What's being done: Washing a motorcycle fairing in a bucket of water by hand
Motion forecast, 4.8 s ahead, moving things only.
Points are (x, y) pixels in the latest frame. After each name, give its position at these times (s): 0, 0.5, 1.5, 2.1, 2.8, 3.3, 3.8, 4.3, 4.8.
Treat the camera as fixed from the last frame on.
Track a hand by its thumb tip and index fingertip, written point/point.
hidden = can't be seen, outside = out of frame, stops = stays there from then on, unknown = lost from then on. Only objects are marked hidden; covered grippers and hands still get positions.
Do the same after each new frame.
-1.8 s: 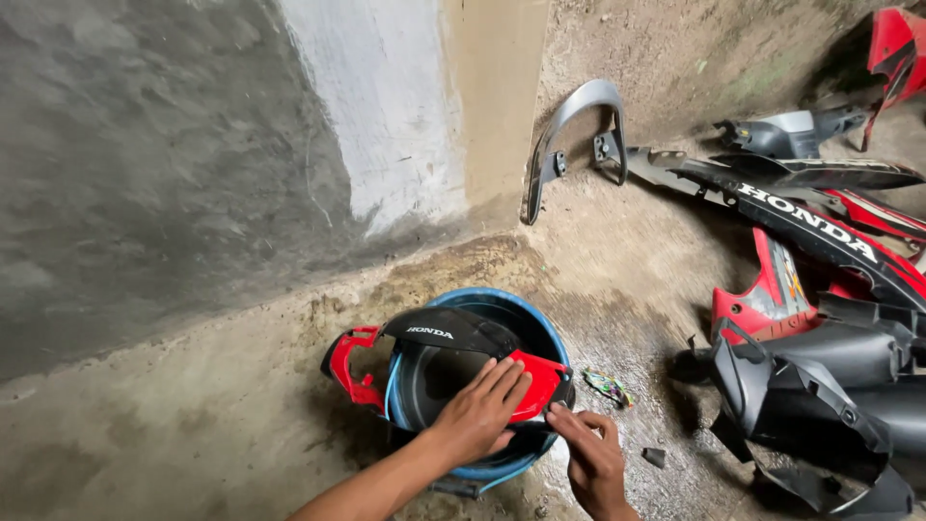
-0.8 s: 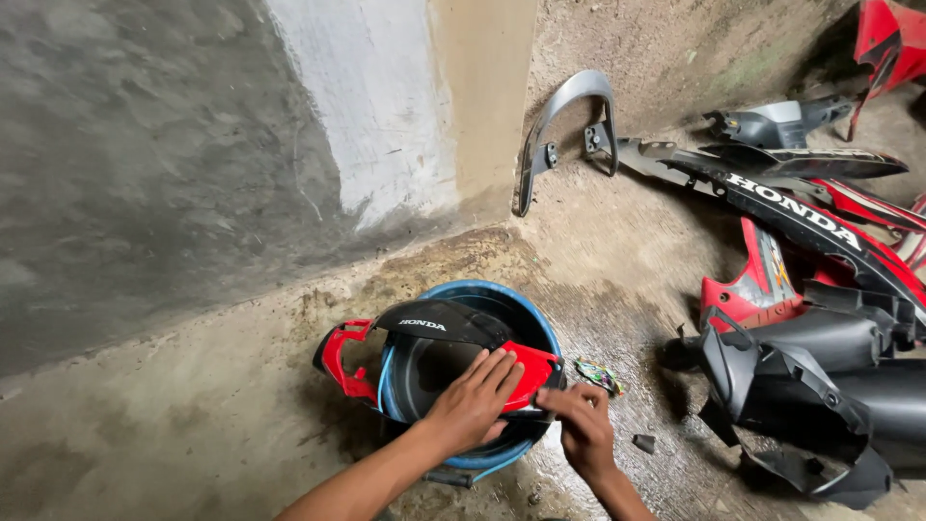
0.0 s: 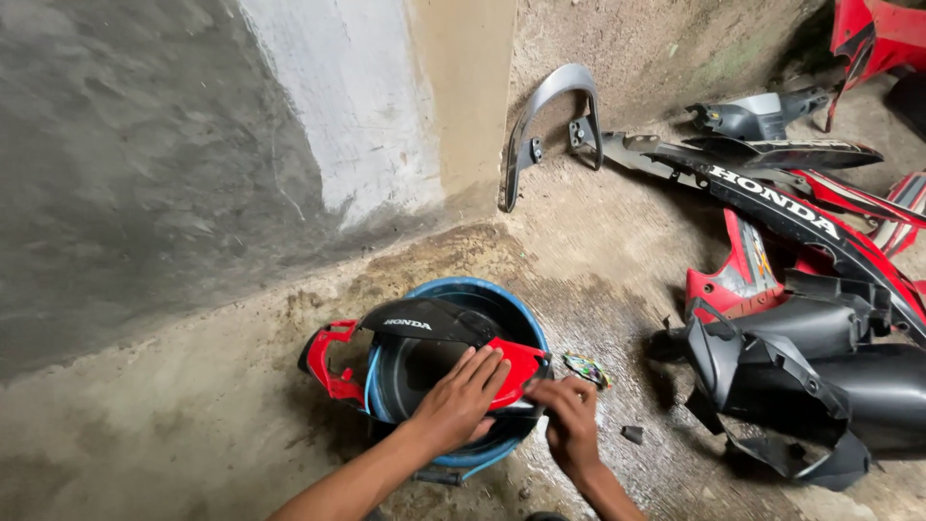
small piece of sandpaper: (531, 386) (529, 388) (519, 403) (531, 387) (541, 366) (538, 367) (538, 371) (536, 376) (543, 369)
right hand: (554, 399)/(529, 391) (552, 403)/(527, 394) (547, 417)/(515, 411) (557, 399)/(530, 394) (559, 380)/(541, 366) (558, 385)/(539, 368) (558, 388)/(538, 374) (565, 399)/(539, 380) (559, 388)/(541, 372)

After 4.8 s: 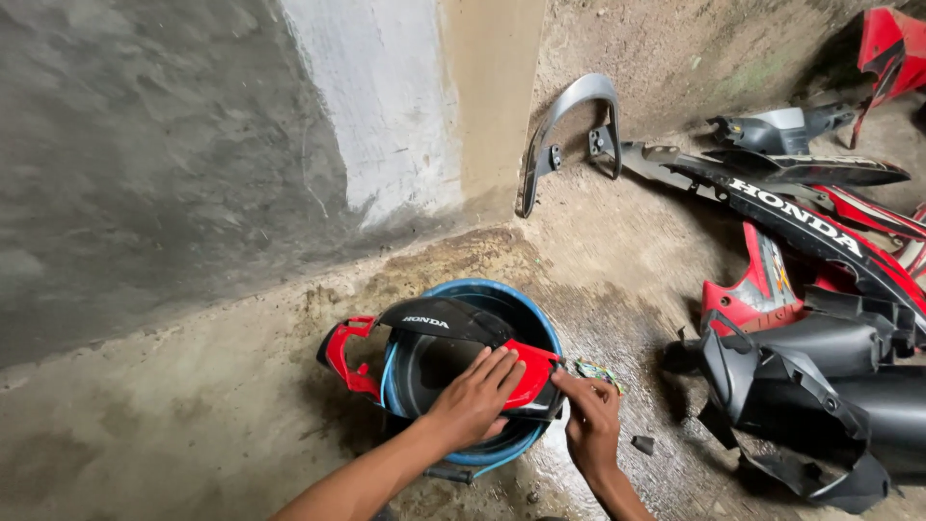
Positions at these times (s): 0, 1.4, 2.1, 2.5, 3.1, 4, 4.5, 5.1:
small piece of sandpaper: (557, 373) (557, 367) (541, 407) (538, 394) (537, 403) (558, 369) (556, 361) (559, 372)
right hand: (572, 393)/(555, 377) (569, 389)/(558, 373) (565, 425)/(538, 420) (564, 411)/(537, 403) (565, 417)/(536, 415) (565, 387)/(558, 373) (572, 384)/(560, 363) (568, 395)/(559, 375)

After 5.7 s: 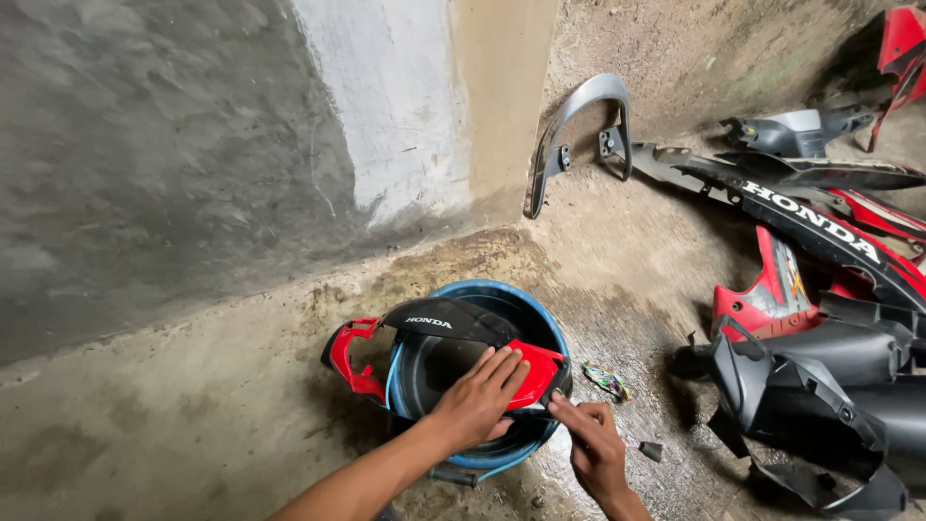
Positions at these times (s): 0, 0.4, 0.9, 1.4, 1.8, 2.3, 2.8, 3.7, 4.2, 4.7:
small piece of sandpaper: (556, 398) (552, 398) (540, 400) (543, 406) (543, 400) (537, 409) (539, 408) (548, 398) stops
right hand: (569, 419)/(554, 405) (572, 419)/(551, 404) (575, 418)/(538, 406) (566, 419)/(538, 413) (562, 415)/(541, 407) (556, 429)/(534, 415) (562, 424)/(536, 414) (576, 413)/(547, 401) (572, 422)/(541, 410) (579, 421)/(542, 413)

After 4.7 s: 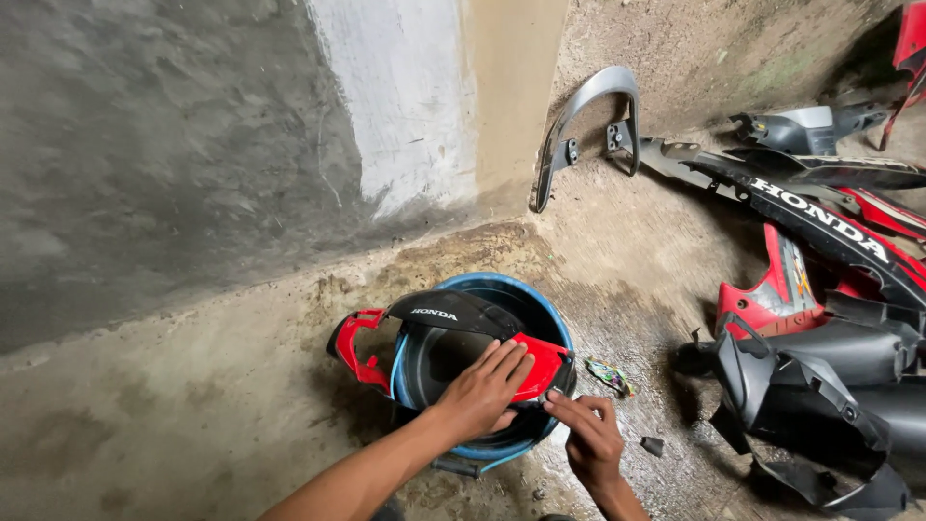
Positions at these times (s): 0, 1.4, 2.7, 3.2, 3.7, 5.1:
small piece of sandpaper: (553, 397) (544, 403) (562, 366) (559, 374) (551, 385) (561, 372)
right hand: (585, 415)/(548, 406) (571, 417)/(543, 412) (585, 395)/(562, 370) (588, 400)/(560, 376) (579, 405)/(549, 388) (582, 400)/(560, 378)

